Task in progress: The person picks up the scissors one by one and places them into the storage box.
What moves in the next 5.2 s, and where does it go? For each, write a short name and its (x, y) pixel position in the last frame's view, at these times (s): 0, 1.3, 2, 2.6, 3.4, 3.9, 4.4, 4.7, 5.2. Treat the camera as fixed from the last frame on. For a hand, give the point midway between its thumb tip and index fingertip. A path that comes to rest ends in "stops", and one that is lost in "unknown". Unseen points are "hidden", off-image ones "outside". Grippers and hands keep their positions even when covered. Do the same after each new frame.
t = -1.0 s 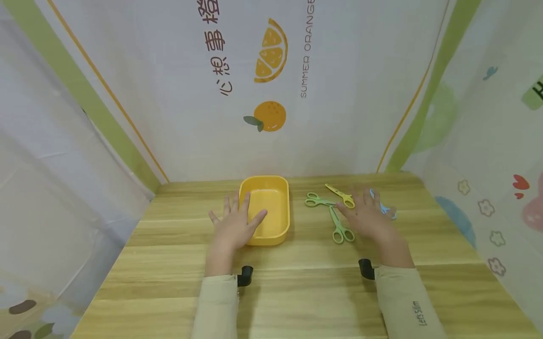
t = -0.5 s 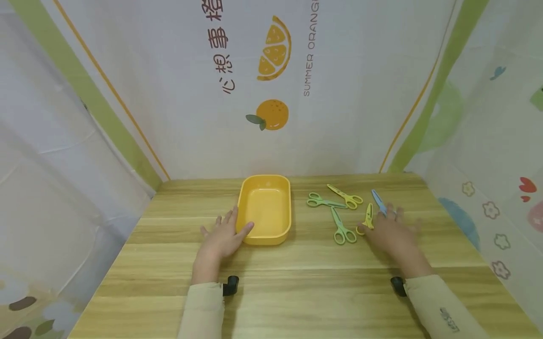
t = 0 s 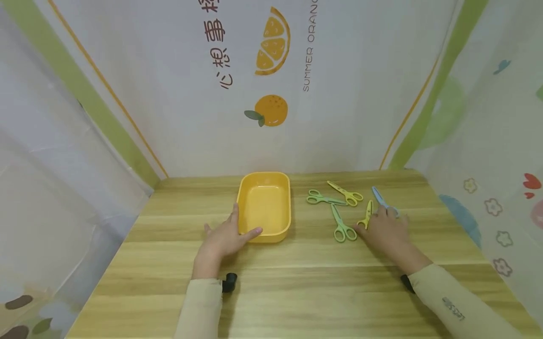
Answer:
yellow scissors: (367, 217) (371, 206) (350, 187) (323, 183) (279, 185) (261, 186) (254, 207) (255, 215) (260, 220)
right hand: (361, 226) (368, 222) (346, 198) (320, 195) (274, 199) (260, 205) (251, 224) (250, 224) (252, 201)

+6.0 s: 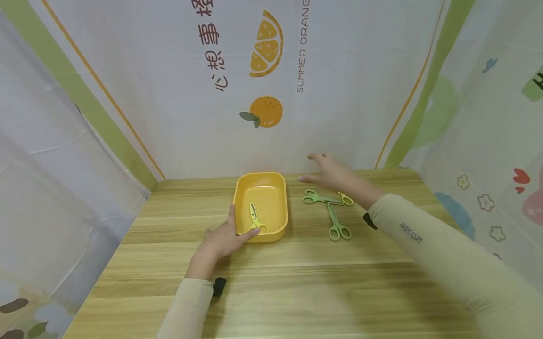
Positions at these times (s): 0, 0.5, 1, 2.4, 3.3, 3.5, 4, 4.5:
blue scissors: (378, 203) (378, 203) (378, 203) (379, 202) (376, 201) (375, 198) (365, 186) (355, 176)
right hand: (300, 167) (338, 170) (361, 186) (372, 211) (372, 215) (370, 210) (359, 194) (350, 183)

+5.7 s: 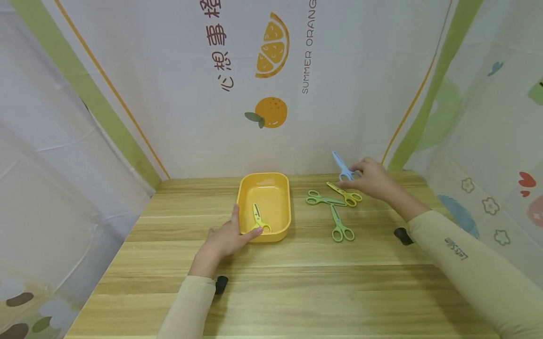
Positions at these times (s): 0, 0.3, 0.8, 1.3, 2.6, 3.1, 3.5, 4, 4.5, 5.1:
blue scissors: (344, 169) (339, 169) (328, 171) (308, 174) (273, 201) (271, 218) stops
right hand: (339, 179) (334, 179) (322, 180) (303, 185) (268, 210) (269, 208) (272, 205) (285, 195) (303, 197) (319, 200)

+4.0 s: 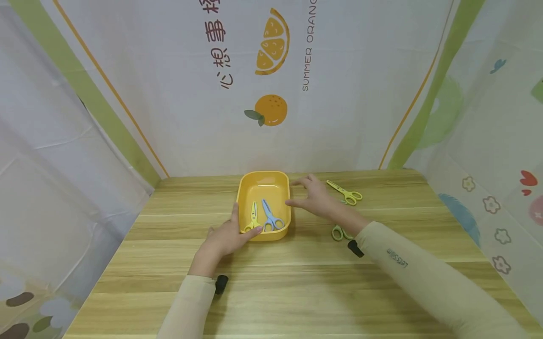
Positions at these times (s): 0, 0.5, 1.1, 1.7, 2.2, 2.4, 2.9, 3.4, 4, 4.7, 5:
green scissors: (339, 230) (339, 230) (339, 230) (339, 230) (339, 230) (339, 230) (339, 226) (336, 229) (331, 237) (334, 236) (337, 243)
right hand: (285, 194) (303, 196) (319, 199) (330, 205) (335, 211) (336, 213) (338, 228) (335, 231) (334, 234) (336, 236) (337, 238)

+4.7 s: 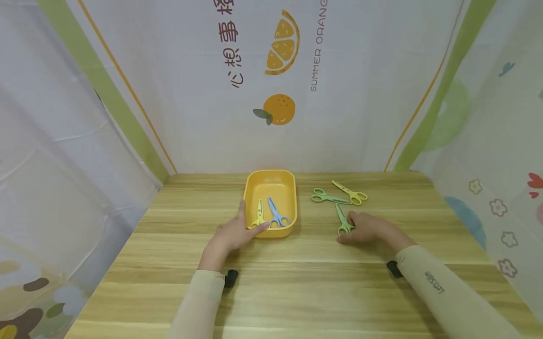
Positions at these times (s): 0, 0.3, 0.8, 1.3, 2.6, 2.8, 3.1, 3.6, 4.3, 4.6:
green scissors: (344, 222) (343, 225) (344, 212) (340, 199) (294, 178) (289, 175) (279, 173) (279, 193) (282, 204) (282, 204)
right hand: (341, 235) (342, 237) (340, 223) (336, 209) (290, 190) (284, 186) (276, 184) (276, 200) (276, 199) (278, 187)

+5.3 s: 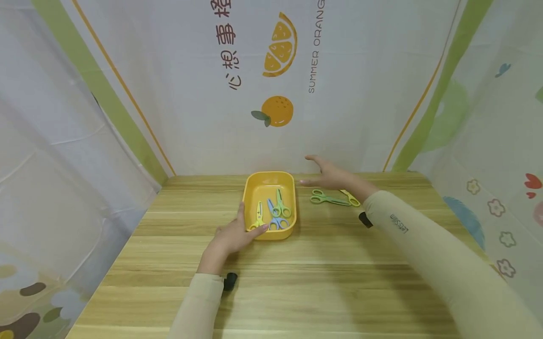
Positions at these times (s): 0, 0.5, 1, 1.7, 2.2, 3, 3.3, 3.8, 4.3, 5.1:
right hand: (298, 169) (319, 174) (332, 179) (348, 192) (347, 197) (348, 201) stops

